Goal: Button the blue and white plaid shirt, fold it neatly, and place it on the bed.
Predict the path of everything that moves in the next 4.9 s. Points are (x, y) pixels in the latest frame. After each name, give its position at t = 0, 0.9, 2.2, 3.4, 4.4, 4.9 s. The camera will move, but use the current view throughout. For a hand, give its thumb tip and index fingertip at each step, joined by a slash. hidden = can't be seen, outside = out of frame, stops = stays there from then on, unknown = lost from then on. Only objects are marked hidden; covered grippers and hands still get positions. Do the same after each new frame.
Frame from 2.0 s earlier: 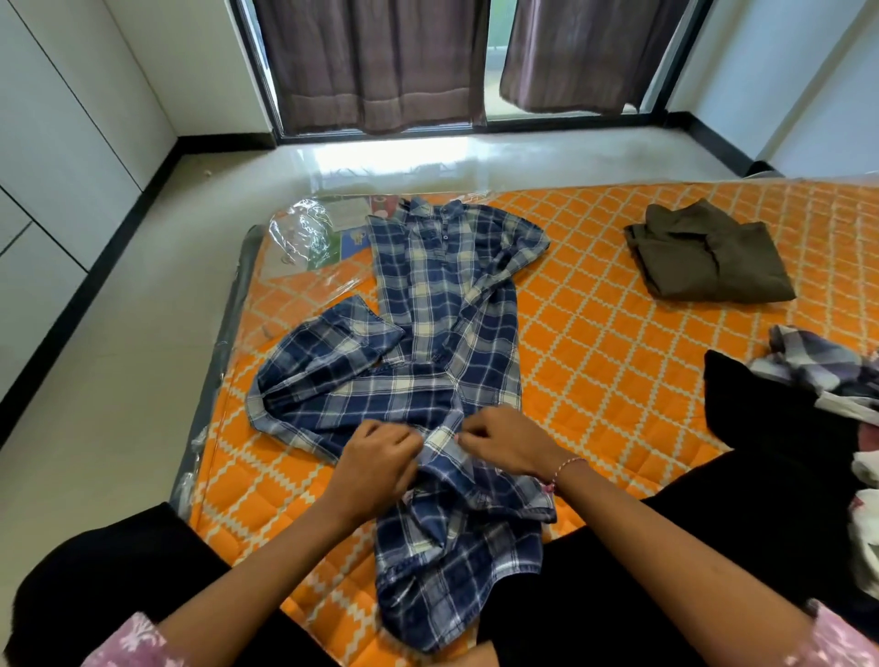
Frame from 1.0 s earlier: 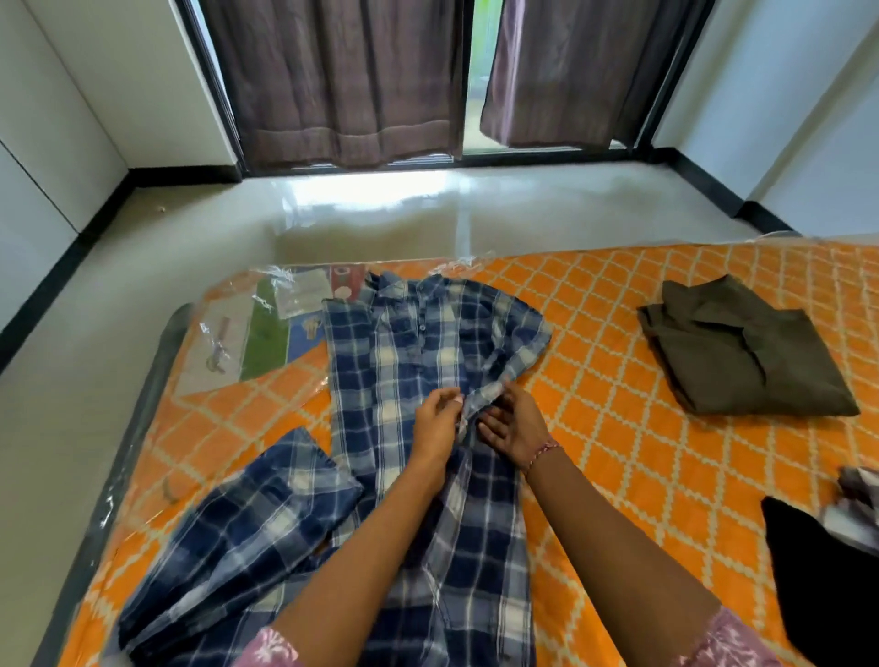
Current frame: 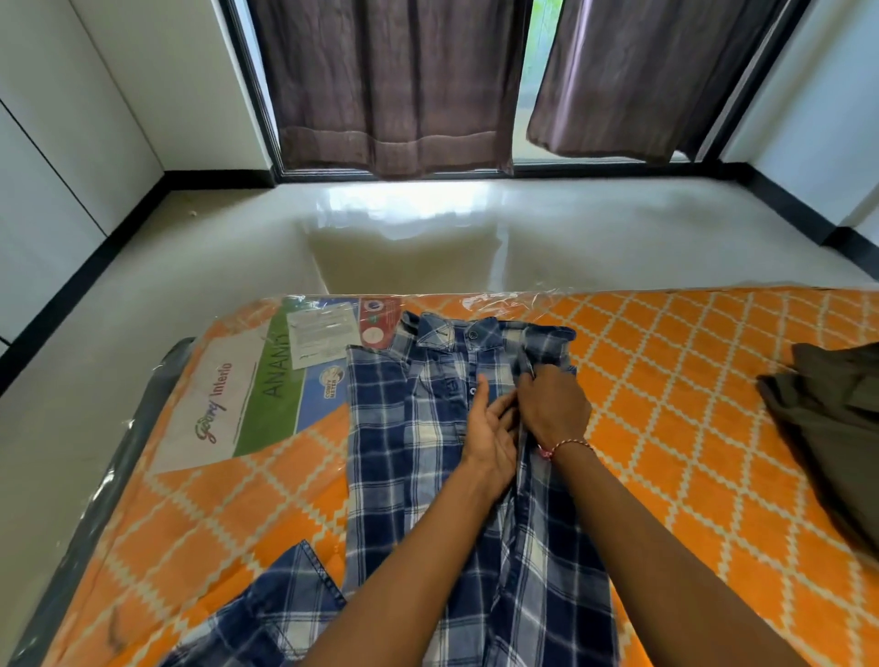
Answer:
blue and white plaid shirt: (474, 550) (459, 622) outside (446, 610) (460, 598) outside
left hand: (487, 375)/(527, 392) (445, 464)/(438, 460) outside (416, 415)/(417, 412) (421, 442)/(410, 455) (408, 595)/(414, 630)
right hand: (526, 361)/(529, 386) (511, 454)/(519, 402) outside (470, 426)/(452, 419) (491, 426)/(494, 427) (482, 621)/(530, 574)

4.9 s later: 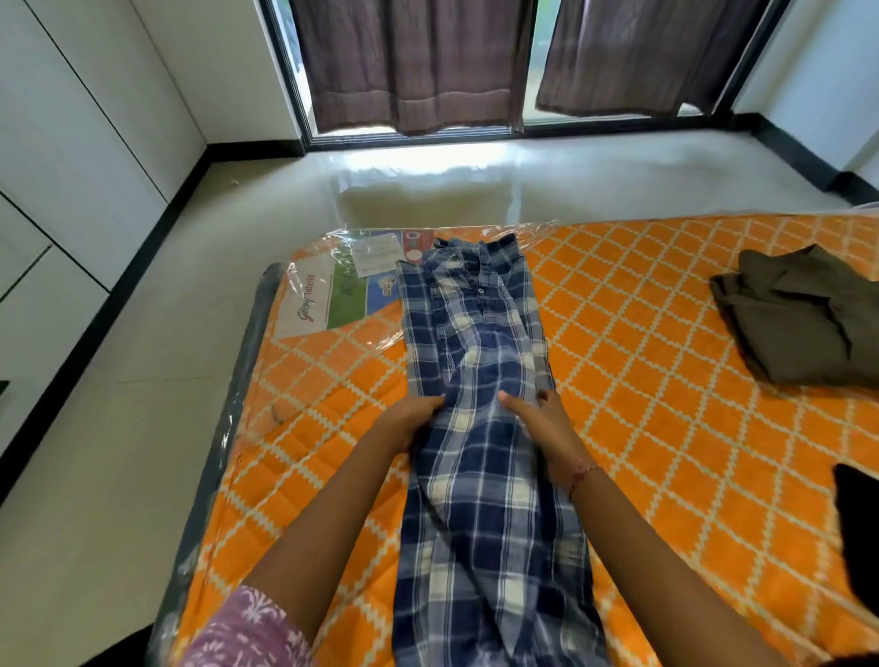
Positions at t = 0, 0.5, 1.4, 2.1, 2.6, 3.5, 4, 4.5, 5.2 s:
blue and white plaid shirt: (488, 461) (490, 488) (494, 507) (485, 440) (479, 383) (486, 464) (492, 499) (496, 503) (496, 518)
left hand: (451, 395)/(455, 418) (437, 431)/(407, 421) (519, 625)/(476, 521) (452, 355)/(434, 338) (430, 285)/(393, 280) (438, 405)/(453, 395) (451, 452)/(443, 441) (478, 437)/(476, 442) (497, 487)/(484, 420)
right hand: (497, 388)/(528, 384) (522, 525)/(561, 479) (487, 582)/(499, 512) (466, 368)/(468, 332) (477, 290)/(525, 252) (550, 424)/(520, 383) (554, 464)/(536, 430) (533, 389)/(524, 374) (488, 473)/(491, 418)

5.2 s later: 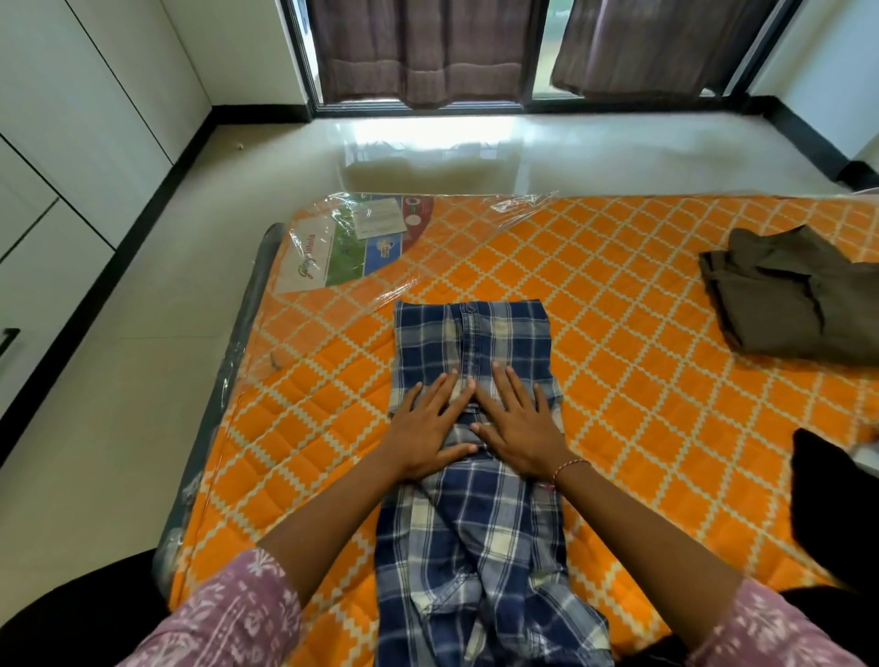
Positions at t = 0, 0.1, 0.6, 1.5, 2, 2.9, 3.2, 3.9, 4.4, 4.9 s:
blue and white plaid shirt: (475, 461) (476, 470) (478, 501) (477, 397) (477, 395) (482, 435) stops
left hand: (478, 433)/(470, 373) (460, 444)/(458, 390) (427, 556)/(469, 505) (425, 371)/(431, 398) (425, 328)/(418, 340) (423, 455)/(399, 436) (468, 438)/(446, 395) (418, 339)/(394, 327) (388, 321)/(373, 344) (442, 408)/(428, 401)
right hand: (470, 421)/(476, 373) (486, 433)/(490, 386) (523, 559)/(487, 506) (528, 365)/(526, 392) (538, 316)/(525, 342) (561, 468)/(573, 440) (486, 427)/(504, 388) (499, 329)/(516, 315) (518, 368)/(549, 369) (520, 411)/(518, 404)

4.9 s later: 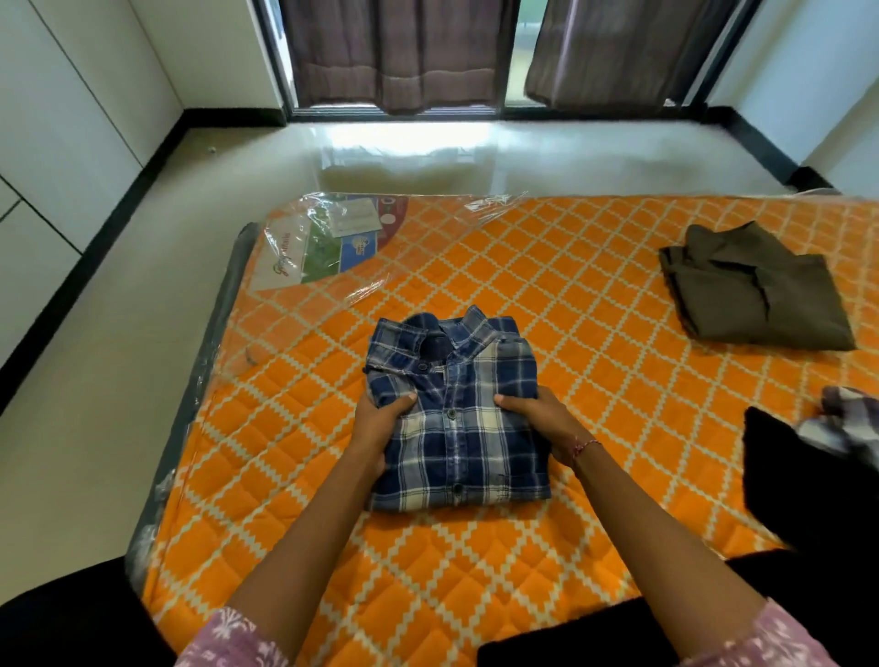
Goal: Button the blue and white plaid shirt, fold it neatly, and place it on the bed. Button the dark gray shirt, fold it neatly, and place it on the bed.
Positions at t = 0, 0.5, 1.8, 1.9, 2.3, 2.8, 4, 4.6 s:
blue and white plaid shirt: (453, 415) (658, 330) (795, 278) stops
dark gray shirt: hidden outside outside outside outside outside (440, 365) (488, 393)
left hand: (417, 396)/(403, 391) (604, 308)/(598, 293) outside outside outside (847, 247)/outside (343, 182)/(332, 180) (394, 172)/(401, 201)
right hand: (491, 396)/(490, 391) (697, 323)/(721, 323) outside outside outside outside (507, 280)/(522, 268) (537, 154)/(549, 126)

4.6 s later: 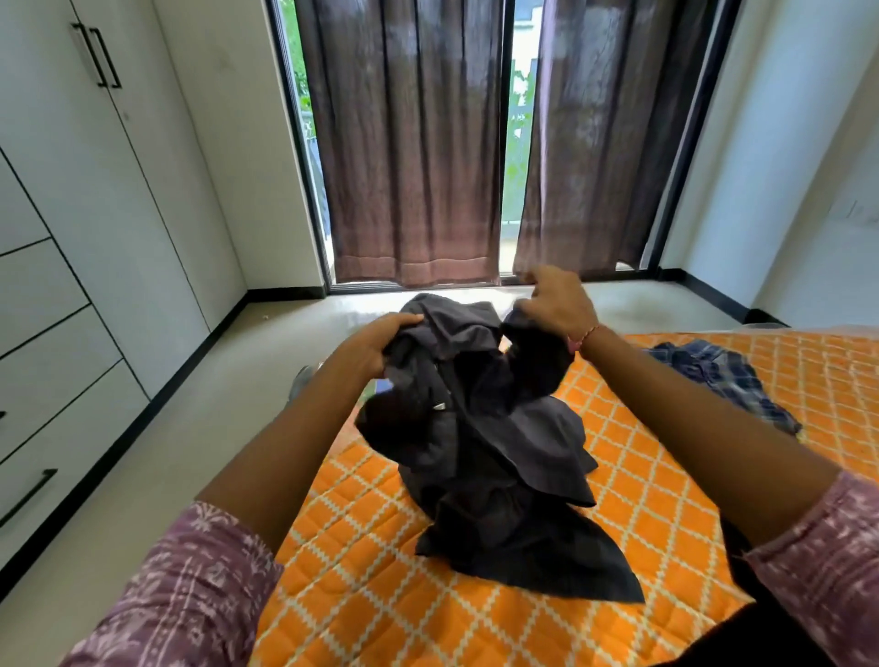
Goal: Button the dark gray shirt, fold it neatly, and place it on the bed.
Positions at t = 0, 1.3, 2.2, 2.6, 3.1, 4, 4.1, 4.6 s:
dark gray shirt: (488, 447) (492, 414) (477, 348) (476, 374) (460, 372) (467, 456) (470, 484) (465, 523)
left hand: (426, 320)/(430, 334) (431, 322)/(419, 318) (416, 204)/(387, 193) (398, 248)/(417, 243) (445, 267)/(448, 259) (416, 476)/(417, 459) (414, 497)/(416, 491) (389, 527)/(380, 507)
right hand: (502, 308)/(508, 294) (544, 222)/(531, 219) (551, 176)/(556, 176) (566, 243)/(550, 242) (500, 262)/(493, 253) (481, 486)/(481, 444) (481, 505)/(482, 465) (386, 441)/(402, 450)

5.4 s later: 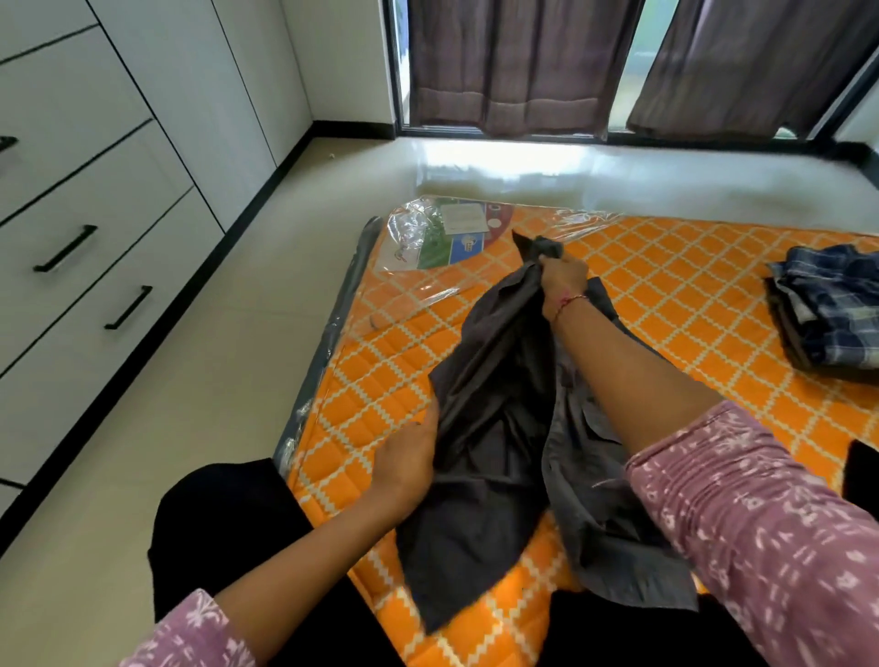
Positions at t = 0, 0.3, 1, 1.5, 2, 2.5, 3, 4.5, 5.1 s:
dark gray shirt: (529, 419) (539, 412) (556, 433) (546, 408) (554, 428) (557, 434) (568, 424) (571, 437) (569, 438)
left hand: (417, 425)/(428, 386) (397, 448)/(434, 401) (512, 354)/(497, 361) (509, 345)/(494, 314) (543, 382)/(522, 363) (541, 352)/(529, 347) (540, 352)/(540, 355) (577, 340)/(583, 342) (580, 337)/(580, 338)
right hand: (541, 262)/(536, 259) (560, 275)/(552, 285) (537, 334)/(531, 339) (539, 288)/(543, 272) (554, 381)/(575, 365) (561, 393)/(579, 372) (658, 337)/(647, 342) (588, 345)/(589, 349) (586, 341)/(592, 343)

